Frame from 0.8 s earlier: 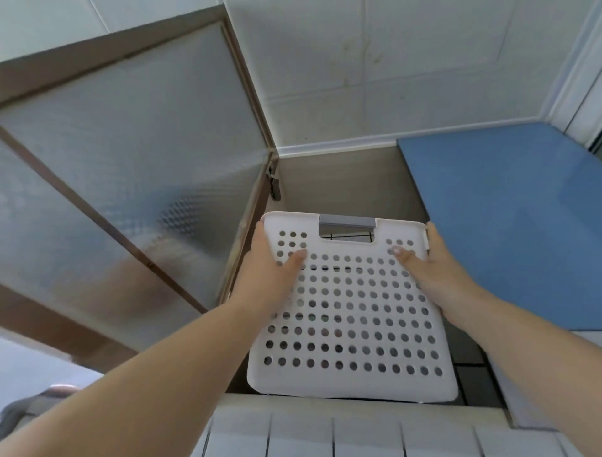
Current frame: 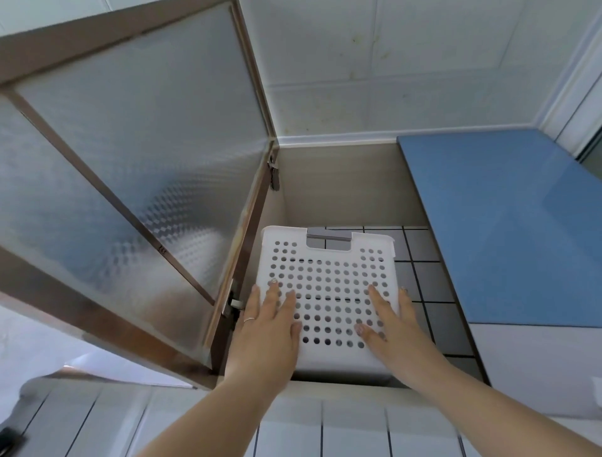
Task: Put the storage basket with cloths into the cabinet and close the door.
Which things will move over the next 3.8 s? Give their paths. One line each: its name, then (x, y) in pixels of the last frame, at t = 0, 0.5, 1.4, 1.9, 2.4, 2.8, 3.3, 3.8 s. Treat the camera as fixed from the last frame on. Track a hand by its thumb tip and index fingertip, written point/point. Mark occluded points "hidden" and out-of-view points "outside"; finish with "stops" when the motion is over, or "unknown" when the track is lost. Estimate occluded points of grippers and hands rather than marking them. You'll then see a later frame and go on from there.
white perforated storage basket: (326, 300) (313, 309) (315, 296) (315, 296) (315, 296) hidden hidden hidden
blue cabinet door with brown inner frame: (136, 179) (136, 179) (136, 179) (160, 140) (255, 154) (346, 206) (341, 215) (333, 230)
left hand: (297, 315)/(291, 282) (292, 351)/(283, 317) (170, 438)/(197, 412) (67, 385)/(22, 272) (223, 425)/(180, 279) outside/(394, 342) outside/(408, 363) outside/(407, 378)
right hand: (356, 324)/(368, 282) (344, 332)/(349, 299) (304, 392)/(263, 318) (235, 430)/(165, 308) outside/(279, 410) outside/(464, 456) outside outside

